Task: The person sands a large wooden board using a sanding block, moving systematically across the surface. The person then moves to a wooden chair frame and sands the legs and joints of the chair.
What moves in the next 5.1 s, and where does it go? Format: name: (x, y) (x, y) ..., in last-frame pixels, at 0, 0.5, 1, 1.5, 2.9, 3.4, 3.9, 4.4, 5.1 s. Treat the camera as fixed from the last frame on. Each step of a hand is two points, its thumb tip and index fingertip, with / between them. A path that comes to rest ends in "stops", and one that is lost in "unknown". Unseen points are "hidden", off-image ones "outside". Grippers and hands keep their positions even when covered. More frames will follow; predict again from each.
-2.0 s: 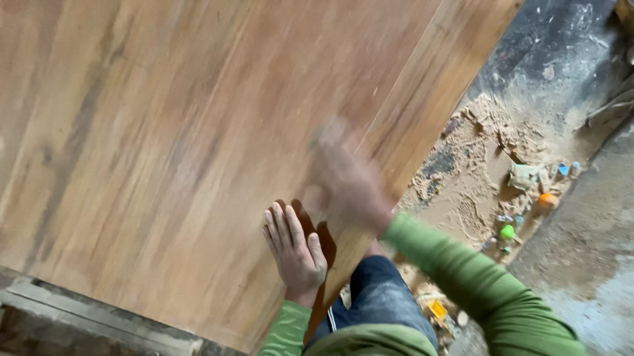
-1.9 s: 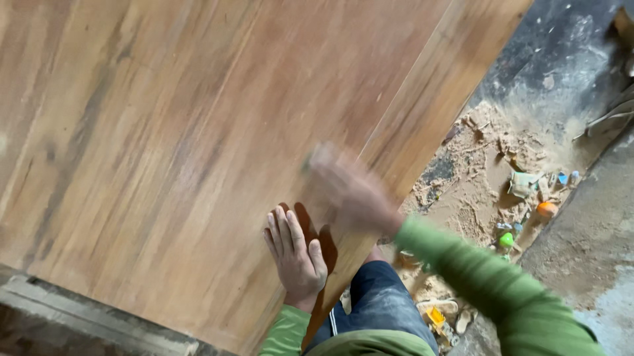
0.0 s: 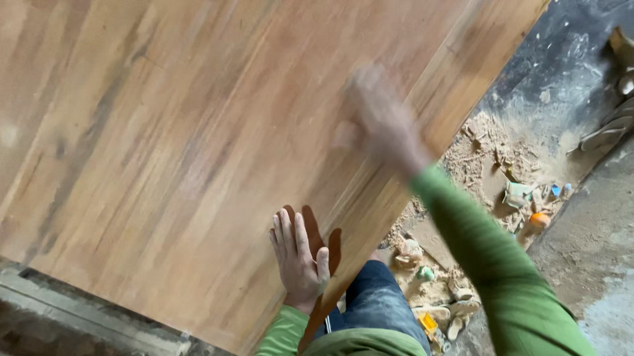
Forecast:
small gray-green sanding block: (367, 85) (402, 56) (449, 35) (491, 39) outside (453, 5) (465, 33) outside outside
left hand: (324, 245)/(296, 214) (330, 241)/(299, 213) (344, 194)/(318, 161) (352, 180)/(324, 148) (381, 156)/(364, 123) (381, 158)/(358, 123) (387, 154)/(366, 120) (419, 99)/(400, 57) (424, 80)/(408, 40)
right hand: (338, 128)/(358, 71) (361, 103)/(395, 44) (390, 84)/(436, 25) (418, 94)/(468, 41) (432, 13)/outside (393, 44)/outside (405, 63)/(462, 17) (452, 32)/outside outside

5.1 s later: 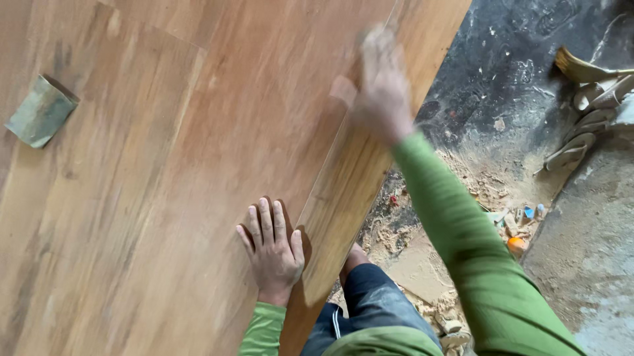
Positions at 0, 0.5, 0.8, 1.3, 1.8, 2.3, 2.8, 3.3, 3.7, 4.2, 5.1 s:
small gray-green sanding block: (376, 46) (376, 12) (326, 120) (341, 40) outside outside (349, 41) (318, 107) (342, 81) (336, 99) (464, 3)
left hand: (297, 230)/(275, 201) (298, 229)/(274, 201) (300, 227)/(275, 199) (299, 229)/(274, 202) (299, 228)/(275, 200) (298, 230)/(273, 203) (297, 229)/(272, 202) (296, 230)/(261, 205) (291, 236)/(257, 207) (294, 241)/(265, 207) (325, 180)/(294, 149)
right hand: (332, 82)/(372, 32) (319, 61)/(365, 8) (303, 163)/(324, 107) (309, 89)/(337, 24) (318, 48)/outside (308, 55)/outside (304, 102)/(346, 35) (306, 155)/(320, 98) (301, 127)/(346, 74) (300, 138)/(335, 95) (401, 35)/outside

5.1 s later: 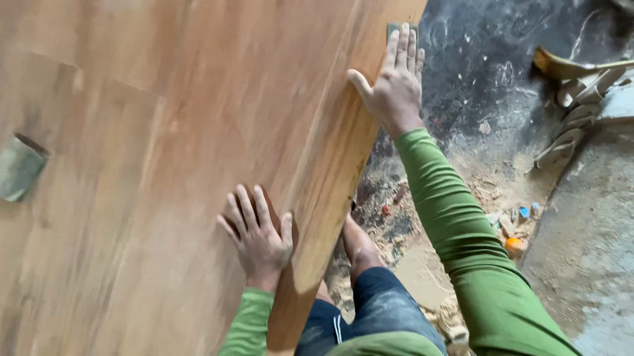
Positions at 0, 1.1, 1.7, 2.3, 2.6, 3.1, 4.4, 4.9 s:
small gray-green sanding block: (401, 44) (361, 117) (397, 34) (396, 71) (393, 74) (408, 39) outside outside
left hand: (289, 214)/(255, 187) (298, 181)/(265, 155) (298, 180)/(267, 154) (299, 180)/(266, 152) (298, 180)/(264, 151) (298, 181)/(265, 153) (312, 96)/(282, 65) (304, 97)/(281, 67)
right hand: (348, 76)/(400, 31) (335, 156)/(364, 95) (344, 75)/(389, 36) (345, 85)/(399, 55) (339, 86)/(395, 57) (350, 62)/(406, 39) outside outside

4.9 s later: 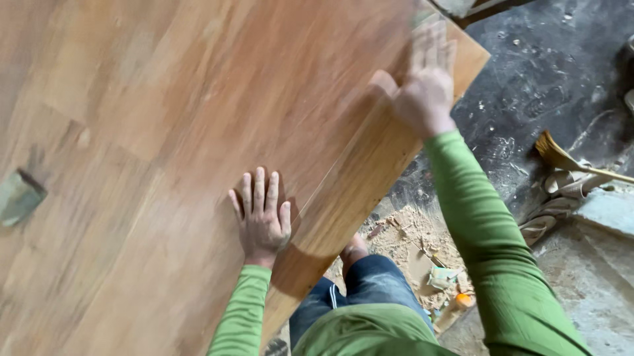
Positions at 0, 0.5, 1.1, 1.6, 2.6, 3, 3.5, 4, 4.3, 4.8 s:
small gray-green sanding block: (428, 35) (382, 93) (397, 83) (374, 119) (392, 137) (410, 128) (424, 111) (401, 132) (408, 99) (422, 32)
right hand: (361, 98)/(403, 46) (335, 137)/(384, 79) (336, 130)/(389, 83) (318, 153)/(372, 106) (341, 157)/(395, 125) (353, 149)/(411, 118) (361, 135)/(418, 111) (350, 150)/(409, 116) (394, 62)/(450, 37) (372, 67)/(418, 32)

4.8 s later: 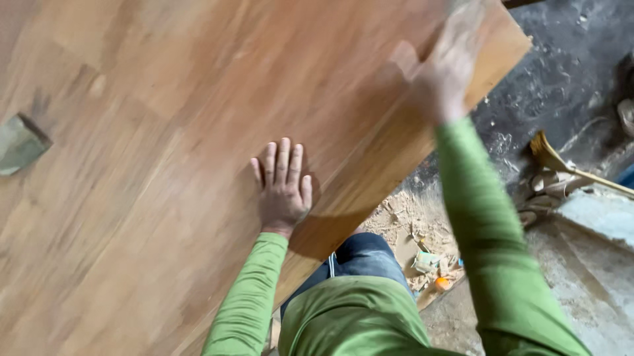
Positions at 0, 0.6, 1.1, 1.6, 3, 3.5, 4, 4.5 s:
small gray-green sanding block: (464, 15) (384, 40) (370, 27) (317, 38) (224, 77) (157, 117) (135, 118) (128, 125)
left hand: (308, 177)/(297, 145) (292, 196)/(269, 160) (293, 191)/(267, 156) (293, 180)/(270, 148) (240, 194)/(204, 178) (154, 218)/(112, 228) stops
right hand: (406, 46)/(458, 14) (331, 73)/(369, 27) (327, 61)/(370, 5) (295, 100)/(313, 39) (247, 112)/(226, 69) (170, 176)/(136, 119) (159, 160)/(128, 122) (170, 171)/(132, 122)

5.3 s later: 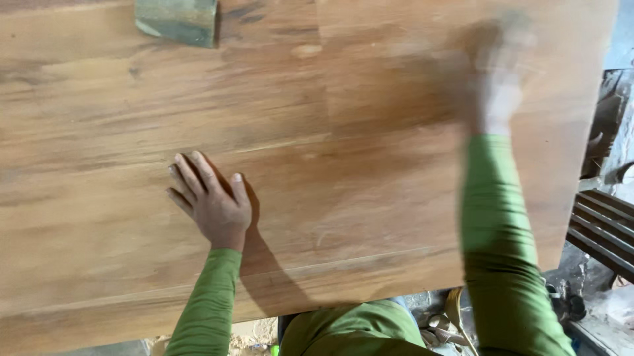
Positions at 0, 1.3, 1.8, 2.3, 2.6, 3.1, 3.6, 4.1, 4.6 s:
small gray-green sanding block: (509, 35) (346, 93) (328, 88) (373, 95) (467, 75) (425, 96) (378, 103) stops
left hand: (237, 174)/(194, 154) (243, 173)/(199, 152) (242, 177)/(201, 156) (239, 175)/(197, 153) (241, 177)/(198, 156) (242, 180)/(200, 160) (385, 160)/(383, 115) (375, 146)/(392, 98) (372, 158)/(394, 98)
right hand: (460, 62)/(477, 39) (317, 154)/(336, 113) (286, 160)/(321, 90) (338, 154)/(379, 94) (389, 102)/(463, 69) (354, 122)/(422, 92) (498, 110)/(552, 115) (492, 109)/(549, 110) (495, 107)/(548, 111)

